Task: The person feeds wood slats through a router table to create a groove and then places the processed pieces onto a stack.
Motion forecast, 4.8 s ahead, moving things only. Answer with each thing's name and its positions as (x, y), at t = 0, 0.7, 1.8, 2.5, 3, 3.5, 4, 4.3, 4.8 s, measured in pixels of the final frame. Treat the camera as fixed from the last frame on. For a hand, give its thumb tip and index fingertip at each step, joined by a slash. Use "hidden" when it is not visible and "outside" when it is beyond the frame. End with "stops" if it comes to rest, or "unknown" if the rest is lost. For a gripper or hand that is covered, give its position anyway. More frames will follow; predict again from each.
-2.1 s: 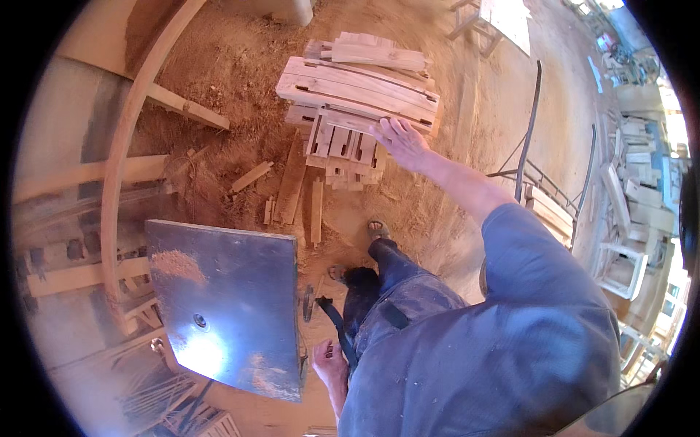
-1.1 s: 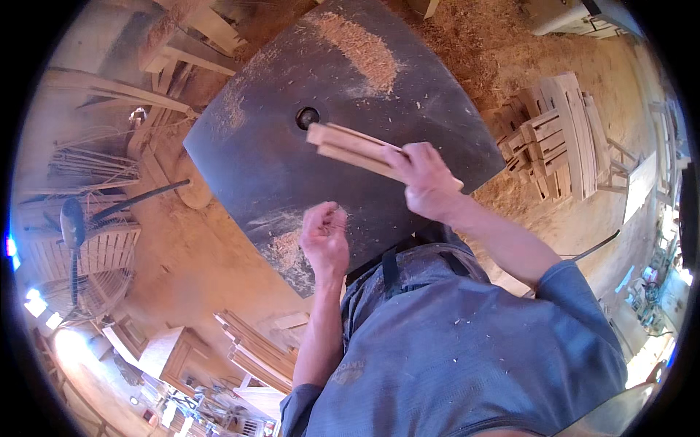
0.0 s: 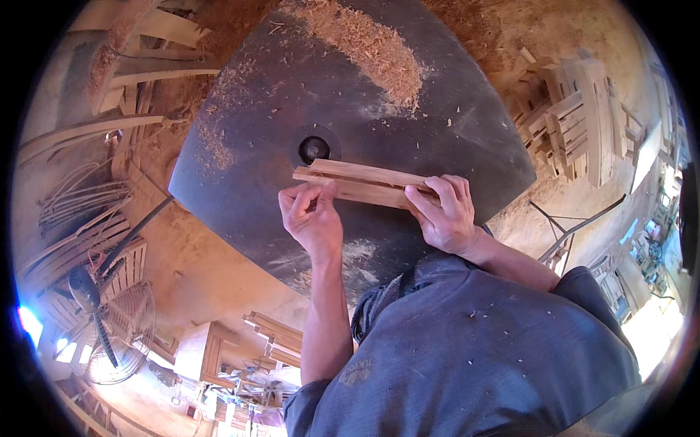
short grooved wooden slat with tenons: (370, 185) (348, 178) (290, 229) (365, 198) (363, 188) (357, 184) (311, 174) (270, 188) (292, 220)
left hand: (333, 186)/(326, 192) (310, 182)/(303, 186) (272, 224)/(262, 226) (324, 207)/(312, 209) (330, 186)/(322, 193) (325, 182)/(317, 189) (270, 180)/(267, 188) (235, 208)/(233, 215) (252, 238)/(243, 236)
right hand: (419, 210)/(409, 190) (403, 201)/(386, 180) (263, 296)/(223, 275) (422, 214)/(401, 196) (419, 214)/(412, 187) (414, 210)/(405, 184) (367, 191)/(347, 166) (310, 195)/(286, 180) (336, 224)/(310, 198)

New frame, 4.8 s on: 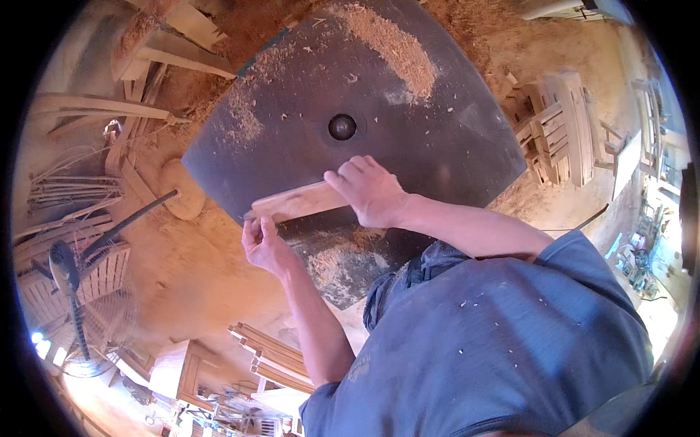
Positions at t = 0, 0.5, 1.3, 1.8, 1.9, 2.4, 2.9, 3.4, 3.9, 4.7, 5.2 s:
short grooved wooden slat with tenons: (307, 200) (396, 212) (517, 301) hidden hidden hidden hidden hidden hidden hidden hidden
short grooved wooden slat with tenons: hidden hidden hidden hidden hidden (596, 132) (596, 132) (583, 118) (587, 134) (407, 182) (388, 177)
left hand: (262, 218)/(251, 218) (408, 235)/(397, 192) (500, 290)/(503, 269) (499, 287)/(498, 267) (491, 282)/(490, 262) (438, 252)/(431, 230) (454, 237)/(441, 217) (496, 231)/(485, 213) (495, 221)/(486, 202) (414, 185)/(398, 175) (353, 177)/(347, 182)
right hand: (352, 203)/(330, 175) (440, 237)/(403, 229) (510, 298)/(508, 295) (502, 297)/(500, 297) (491, 283)/(489, 285) (506, 231)/(507, 221) (584, 157)/(591, 148) (585, 142)/(589, 128) (589, 161)/(587, 145) (448, 211)/(450, 179) (427, 206)/(427, 174)

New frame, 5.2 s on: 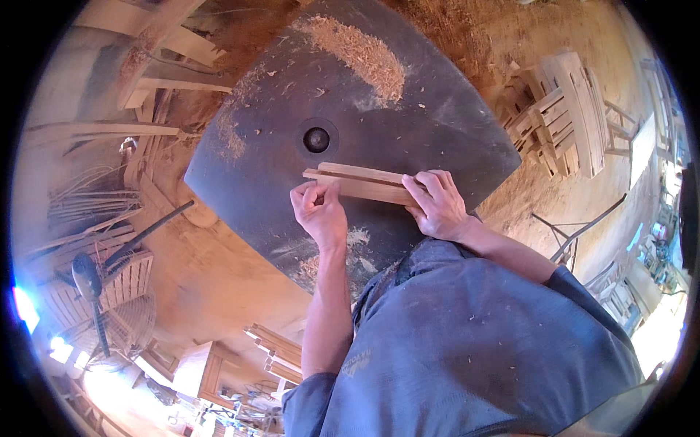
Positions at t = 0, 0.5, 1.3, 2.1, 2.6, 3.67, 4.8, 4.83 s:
short grooved wooden slat with tenons: (366, 184) (359, 169) (321, 161) (259, 212) (302, 198) (358, 165) (291, 176) (287, 179)
left hand: (336, 185)/(329, 190) (329, 174)/(324, 178) (295, 177)/(290, 182) (269, 231)/(252, 218) (315, 200)/(314, 188) (331, 175)/(327, 179) (253, 202)/(251, 210) (251, 206)/(250, 214)
right hand: (412, 209)/(406, 177) (408, 199)/(401, 169) (375, 179)/(360, 155) (273, 217)/(245, 199) (368, 222)/(336, 198) (411, 198)/(395, 175) (311, 187)/(297, 175) (307, 188)/(295, 177)

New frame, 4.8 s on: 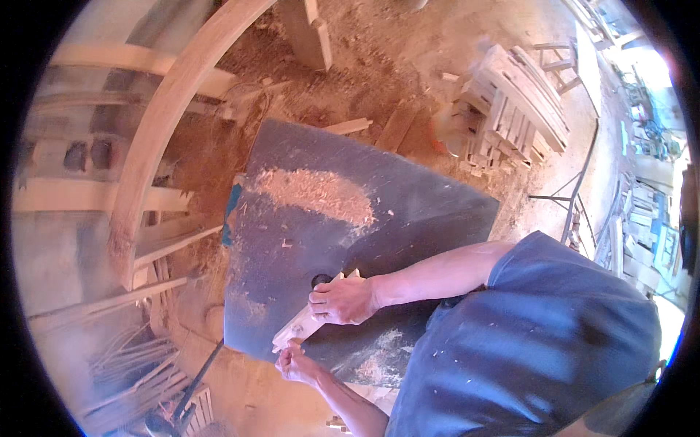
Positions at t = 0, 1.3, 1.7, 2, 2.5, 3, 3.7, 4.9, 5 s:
short grooved wooden slat with tenons: (312, 315) (468, 257) (503, 244) (550, 273) (556, 306) (554, 311) (563, 299) hidden hidden
left hand: (292, 342)/(294, 349) (576, 392)/(582, 369) (641, 357)/(635, 358) (647, 306)/(645, 315) (651, 312)/(646, 310) (635, 277)/(631, 291) (603, 264)/(602, 271) (590, 267)/(588, 268) (590, 262)/(587, 263)
right hand: (333, 320)/(319, 315) (492, 281)/(491, 259) (516, 279)/(515, 260) (546, 286)/(542, 283) (552, 304)/(545, 307) (554, 303)/(548, 311) (559, 286)/(561, 303) (529, 284)/(533, 286) (518, 288)/(524, 285)

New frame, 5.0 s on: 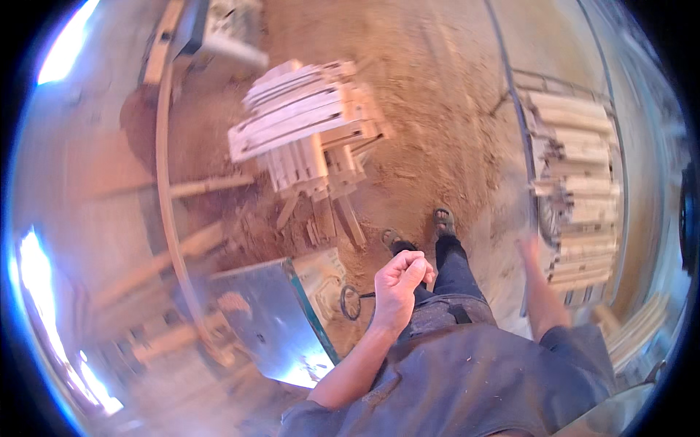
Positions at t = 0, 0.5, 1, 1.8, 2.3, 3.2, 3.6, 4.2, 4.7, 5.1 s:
left hand: (419, 262)/(427, 260) (294, 281)/(292, 279) (279, 266)/(275, 265) (283, 276)/(284, 274) (285, 279)/(286, 277) (284, 175)/(288, 175) (299, 164)/(302, 166) (303, 166)/(301, 161) (297, 159)/(293, 158) (272, 160)/(271, 166)
right hand: (515, 241)/(527, 229) (354, 177)/(344, 159) (291, 106)/(287, 86) (295, 103)/(274, 84) (283, 104)/(275, 84) (278, 104)/(276, 84) (278, 108)/(286, 80) (280, 95)/(294, 71) unknown

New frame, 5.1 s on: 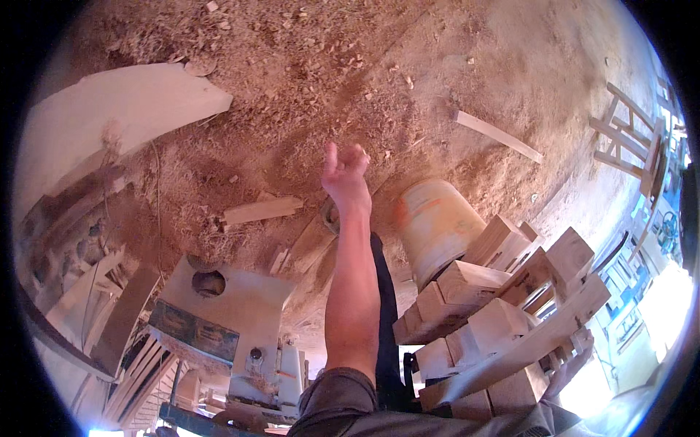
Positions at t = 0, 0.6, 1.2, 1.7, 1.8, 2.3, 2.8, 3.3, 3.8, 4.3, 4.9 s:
left hand: (364, 156)/(338, 143) (390, 218)/(370, 199) (393, 319)/(381, 299) (396, 310)/(385, 291) (395, 310)/(384, 291) (397, 303)/(388, 283) (390, 313)/(381, 294) (370, 343)/(363, 329) (372, 339)/(364, 327) (375, 334)/(368, 324) (225, 91)/(220, 97)

